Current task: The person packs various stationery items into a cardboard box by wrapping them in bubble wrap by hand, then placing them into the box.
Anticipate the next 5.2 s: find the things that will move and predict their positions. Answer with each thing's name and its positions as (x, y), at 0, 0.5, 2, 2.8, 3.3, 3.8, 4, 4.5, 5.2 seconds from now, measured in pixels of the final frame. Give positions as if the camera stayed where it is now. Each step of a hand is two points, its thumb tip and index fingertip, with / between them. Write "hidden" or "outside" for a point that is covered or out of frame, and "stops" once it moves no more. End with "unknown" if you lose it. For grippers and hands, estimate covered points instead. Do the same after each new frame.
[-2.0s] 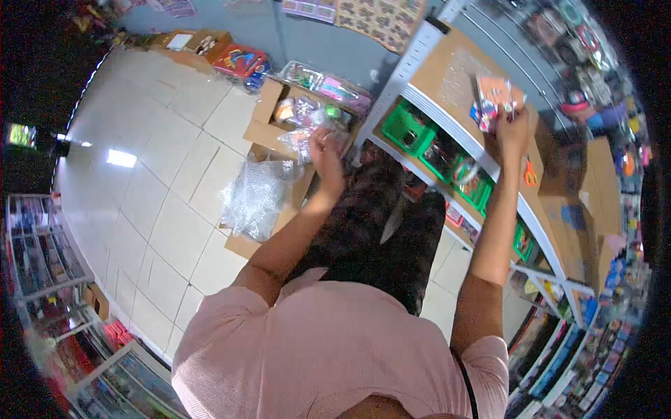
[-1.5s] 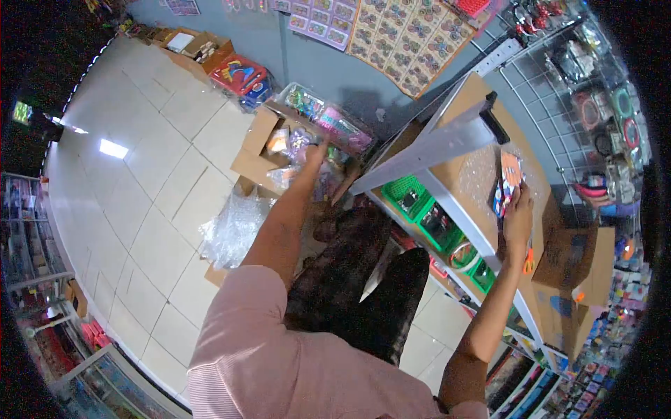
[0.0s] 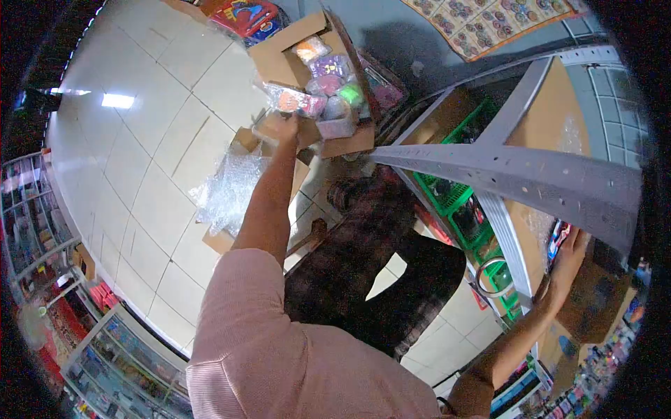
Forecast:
stack of colorful printed packets: (559, 239) (555, 253) (558, 260) hidden hidden (561, 233) (571, 219) (596, 270) (556, 403)
clear plastic-wrapped stationery bundle: hidden hidden hidden (281, 129) (284, 135) (202, 84) (271, 57) (333, 146) hidden
left hand: (292, 115)/(279, 114) (298, 120)/(297, 119) (313, 133)/(309, 136) (296, 140)/(292, 129) (292, 138)/(283, 129) (199, 96)/(201, 102) (252, 72)/(252, 80) (308, 162)/(307, 141) (550, 342)/(559, 327)
right hand: (573, 224)/(572, 221) (577, 235)/(573, 234) (576, 234)/(578, 229) (567, 233)/(570, 227) (568, 225)/(571, 220) (579, 210)/(582, 203) (579, 206)/(583, 197) (593, 221)/(608, 223) (576, 332)/(575, 317)

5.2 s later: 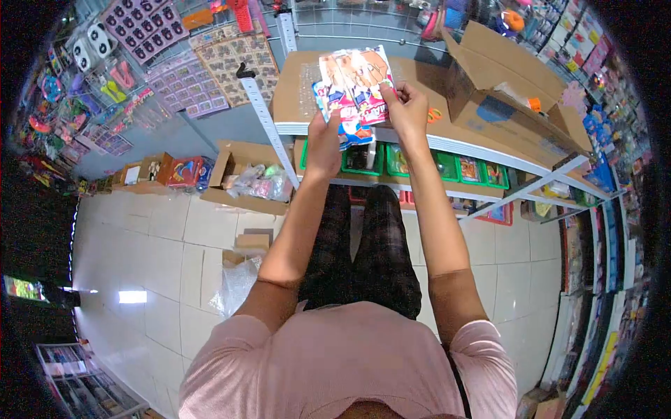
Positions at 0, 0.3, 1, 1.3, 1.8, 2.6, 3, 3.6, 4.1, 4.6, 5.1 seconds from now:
stack of colorful printed packets: (354, 92) (366, 114) (336, 124) (386, 82) (344, 81) (344, 96) (353, 99) (348, 106) (345, 100) (350, 101) (354, 101)
rectangular bubble wrap sheet: (313, 90) (313, 90) (313, 90) (337, 84) (329, 97) (353, 87) (346, 87) (345, 90) (347, 100) (350, 98) (347, 85)
left hand: (338, 109)/(344, 103) (349, 131)/(348, 121) (324, 124)/(330, 122) (315, 99)/(317, 86) (305, 137)/(321, 112) (344, 115)/(343, 110) (361, 120)/(358, 108) (323, 125)/(320, 102) (327, 123)/(316, 92) (326, 119)/(324, 89) (338, 101)/(332, 99)
right hand: (381, 88)/(382, 90) (385, 106)/(376, 110) (344, 126)/(349, 123) (398, 84)/(396, 83) (350, 78)/(359, 71) (486, 25)/(489, 16) (387, 69)/(384, 56) (349, 111)/(354, 96) (354, 96)/(346, 82) (355, 104)/(335, 94) (350, 94)/(354, 84)

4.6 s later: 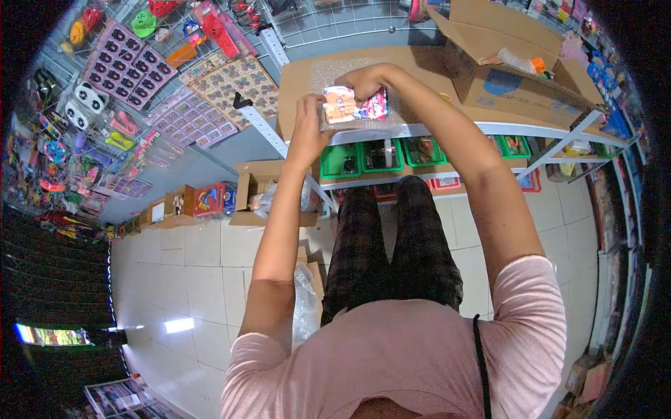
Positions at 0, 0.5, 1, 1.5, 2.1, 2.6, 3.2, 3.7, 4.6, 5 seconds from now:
stack of colorful printed packets: (354, 104) (358, 104) (353, 99) (345, 97) (341, 148) (330, 190) (332, 187) (315, 192) (324, 189) (311, 189)
rectangular bubble wrap sheet: (354, 98) (347, 86) (342, 81) (341, 74) (335, 135) (325, 170) (321, 171) (303, 180) (316, 169) (299, 175)
left hand: (334, 128)/(324, 100) (342, 108)/(336, 107) (344, 100)/(336, 99) (340, 86)/(333, 82) (335, 144)/(338, 133) (327, 181)/(327, 164) (332, 180)/(328, 166) (300, 179)/(317, 161) (310, 176)/(312, 160) (312, 177)/(316, 162)
right hand: (360, 105)/(338, 99) (352, 98)/(354, 86) (367, 89)/(367, 74) (369, 96)/(358, 90) (351, 149)/(343, 135) (362, 171)/(370, 135) (353, 183)/(345, 154) (341, 215)/(328, 189) (360, 155)/(364, 138) (331, 192)/(332, 184)

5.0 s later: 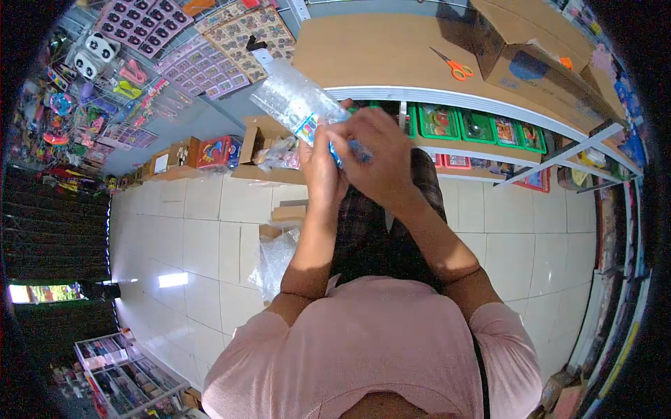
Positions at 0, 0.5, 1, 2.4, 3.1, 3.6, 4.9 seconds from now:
stack of colorful printed packets: (318, 128) (310, 128) (342, 145) (298, 163) (296, 148) stops
rectangular bubble wrap sheet: (306, 114) (296, 119) (334, 132) (291, 159) (291, 148) stops
left hand: (320, 120)/(326, 106) (264, 136)/(304, 105) (335, 134)/(333, 118) (285, 165)/(292, 159) (291, 145)/(289, 146) (275, 178)/(280, 174) (268, 283)/(253, 277)
right hand: (339, 135)/(341, 126) (320, 169)/(315, 149) (359, 135)/(362, 135) (311, 179)/(314, 169) (347, 148)/(338, 126) (322, 157)/(311, 135) (288, 233)/(279, 231)

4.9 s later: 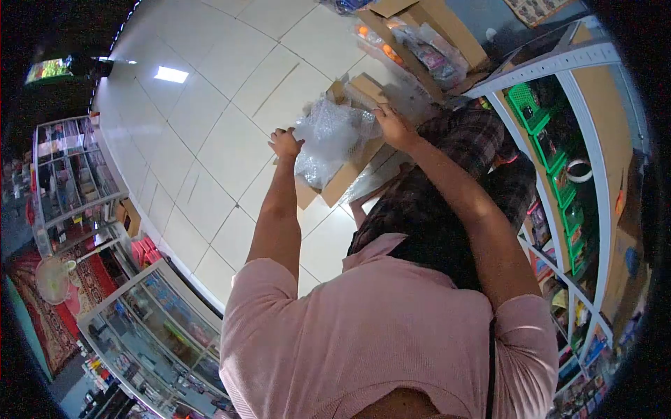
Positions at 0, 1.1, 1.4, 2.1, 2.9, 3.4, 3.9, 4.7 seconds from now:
crumpled bubble wrap sheet: (325, 131) (317, 137) (313, 151) (324, 128) (314, 106) (313, 104) (319, 110) (420, 39)
white translucent plastic bag: (348, 136) (352, 131) (366, 126) (356, 147) (351, 158) (347, 157) (383, 132) (377, 131)
left hand: (303, 147)/(289, 128) (308, 130)/(306, 130) (327, 144)/(324, 140) (311, 158)/(294, 150) (324, 145)/(292, 137) (312, 146)/(304, 143) (345, 130)/(315, 119) (399, 151)/(370, 115)
right hand: (386, 124)/(377, 111) (394, 130)/(385, 112) (341, 150)/(325, 131) (335, 126)/(326, 110) (334, 97)/(335, 94) (329, 90)/(329, 88) (317, 115)/(319, 112) (451, 42)/(447, 40)

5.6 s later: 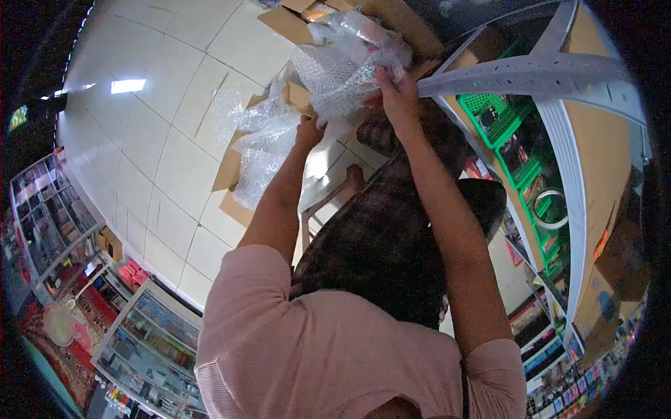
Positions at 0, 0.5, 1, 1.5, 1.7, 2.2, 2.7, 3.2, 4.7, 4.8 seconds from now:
crumpled bubble wrap sheet: (349, 68) (344, 69) (337, 71) (330, 79) (321, 83) (332, 85) (322, 86) (306, 82) (333, 151) (314, 219)
white translucent plastic bag: (281, 126) (271, 139) (274, 149) (266, 147) (266, 146) (266, 146) (266, 146) (266, 146) (255, 165) (256, 175)
left hand: (326, 124)/(316, 117) (252, 158)/(244, 165) (274, 179)/(257, 171) (277, 170)/(272, 169) (303, 175)/(302, 173) (331, 198)/(324, 198) (330, 198)/(323, 193) (326, 194)/(320, 186) (245, 202)/(234, 195) (243, 191)/(226, 179)
right hand: (376, 72)/(381, 67) (378, 74)/(383, 72) (371, 74)/(378, 71) (356, 76)/(361, 72) (348, 78)/(351, 78) (365, 84)/(367, 82) (352, 84)/(354, 80) (326, 83)/(328, 82) (379, 128)/(380, 109) (350, 219)/(364, 185)

